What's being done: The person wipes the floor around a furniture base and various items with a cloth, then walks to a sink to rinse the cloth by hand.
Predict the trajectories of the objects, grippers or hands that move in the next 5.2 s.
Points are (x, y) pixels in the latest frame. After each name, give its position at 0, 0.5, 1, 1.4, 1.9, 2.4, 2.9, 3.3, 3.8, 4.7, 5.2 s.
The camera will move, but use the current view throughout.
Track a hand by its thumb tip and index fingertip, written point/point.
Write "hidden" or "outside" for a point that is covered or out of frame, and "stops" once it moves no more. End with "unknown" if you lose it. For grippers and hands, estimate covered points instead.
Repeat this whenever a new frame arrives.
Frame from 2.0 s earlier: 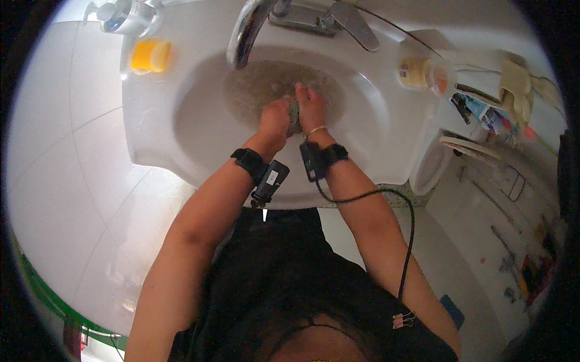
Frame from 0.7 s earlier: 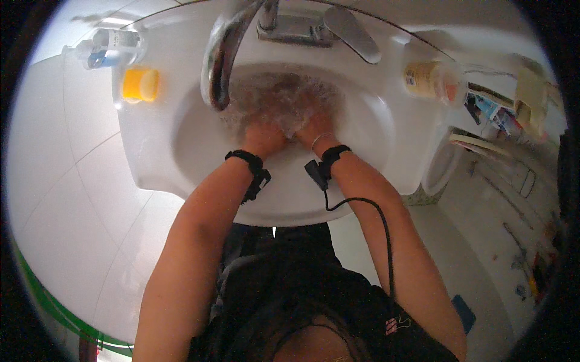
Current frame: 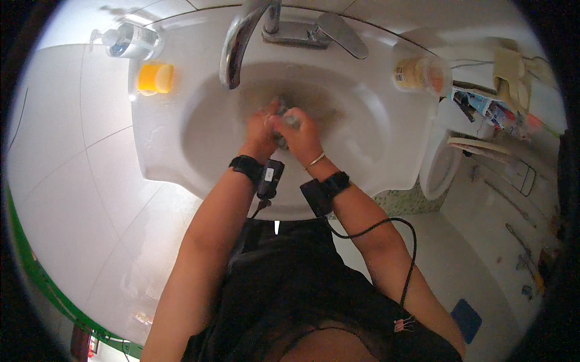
grey-green cleaning cloth: (285, 124) (283, 107) (273, 113) (280, 101) (281, 108) (275, 119) (295, 117) (284, 115) (285, 118) (282, 116) (276, 112)
left hand: (276, 106)/(282, 106) (262, 114)/(253, 112) (260, 106)/(270, 107) (265, 112)/(249, 94) (268, 115)/(267, 97) (266, 98)/(274, 99) (277, 108)/(281, 106) (273, 113)/(269, 96) (263, 93)/(278, 97) (276, 131)/(276, 107) (270, 105)/(272, 97)
right hand: (274, 120)/(280, 117) (304, 109)/(315, 100) (284, 115)/(287, 120) (305, 116)/(315, 102) (297, 121)/(295, 104) (272, 126)/(278, 120) (313, 104)/(320, 110) (294, 122)/(294, 100) (271, 128)/(282, 108) (289, 123)/(295, 108) (271, 121)/(280, 102)

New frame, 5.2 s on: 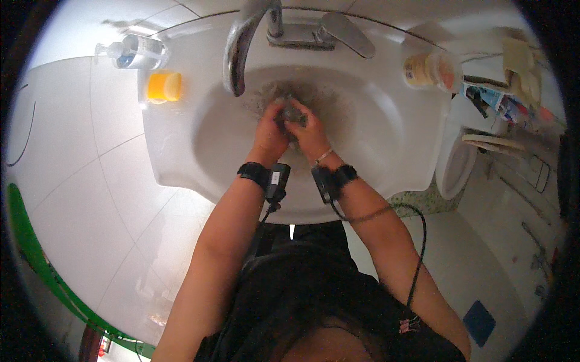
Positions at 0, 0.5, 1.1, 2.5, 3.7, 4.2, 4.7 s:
grey-green cleaning cloth: (291, 114) (303, 130) (303, 130) (314, 183) (318, 164) (361, 162) (437, 169)
left hand: (284, 106)/(287, 99) (291, 109)/(299, 110) (292, 137)/(295, 113) (339, 201)/(340, 191) (329, 171)/(324, 168) (333, 143)/(333, 142) (403, 150)/(391, 146)
right hand: (286, 123)/(295, 103) (305, 108)/(311, 112) (316, 131)/(314, 115) (324, 161)/(325, 148) (325, 156)/(330, 144) (388, 170)/(388, 168) (465, 180)/(461, 173)

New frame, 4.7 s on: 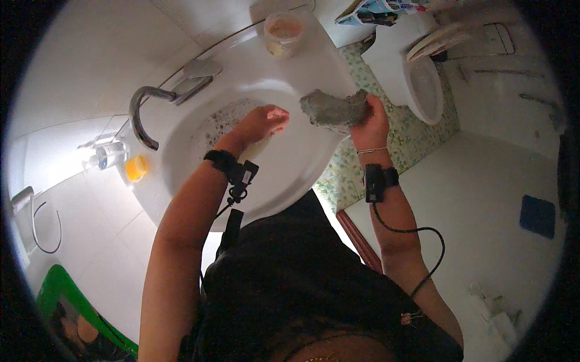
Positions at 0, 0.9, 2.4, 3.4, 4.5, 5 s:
grey-green cleaning cloth: (334, 109) (247, 141) (319, 67) (311, 147) (167, 116) (184, 105)
pale yellow jar with translucent top: (284, 34) (284, 34) (277, 28) (261, 38) stops
left hand: (289, 116)/(288, 119) (232, 120)/(256, 126) (293, 48)/(280, 12) (261, 51)/(249, 16) (190, 220)/(187, 213) (193, 215)/(190, 207)
right hand: (371, 98)/(364, 94) (243, 129)/(247, 126) (304, 85)/(312, 63) (321, 165)/(302, 162) (175, 129)/(164, 132) (184, 116)/(174, 114)

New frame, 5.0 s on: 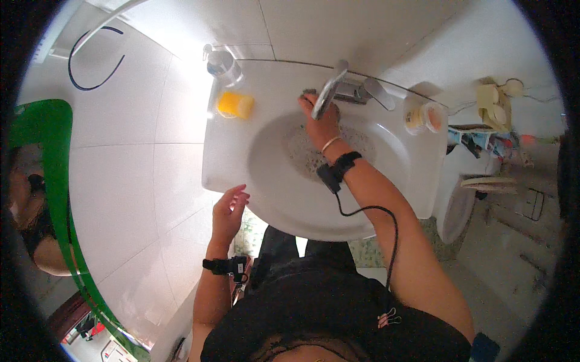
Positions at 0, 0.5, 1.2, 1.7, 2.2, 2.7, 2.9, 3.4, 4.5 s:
grey-green cleaning cloth: (317, 101) (292, 78) (288, 83) (290, 134) (249, 114) (299, 216) (376, 212) (322, 181) (305, 148)
yellow plastic bottle: (236, 105) (236, 105) (236, 105) (267, 98) (274, 85) stops
left hand: (243, 196)/(244, 186) (249, 206)/(250, 198) (239, 125)/(233, 93) (269, 113)/(253, 86) (215, 147)/(212, 140) (231, 166)/(231, 161) (258, 169)/(260, 164) (266, 183)/(267, 177) (302, 138)/(315, 144)
right hand: (309, 110)/(302, 100) (287, 91)/(279, 79) (287, 93)/(283, 81) (301, 147)/(290, 133) (227, 125)/(225, 101) (302, 231)/(291, 222) (371, 226)/(366, 211) (304, 195)/(313, 176) (302, 154)/(306, 158)

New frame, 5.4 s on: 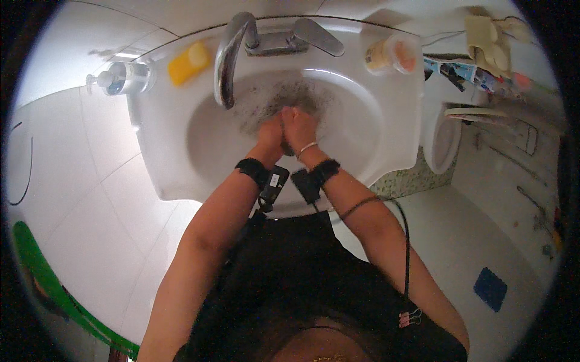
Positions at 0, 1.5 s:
grey-green cleaning cloth: (287, 140) (264, 107)
left hand: (288, 118)/(291, 117) (256, 114)/(255, 104)
right hand: (283, 107)/(288, 118) (277, 112)/(282, 102)

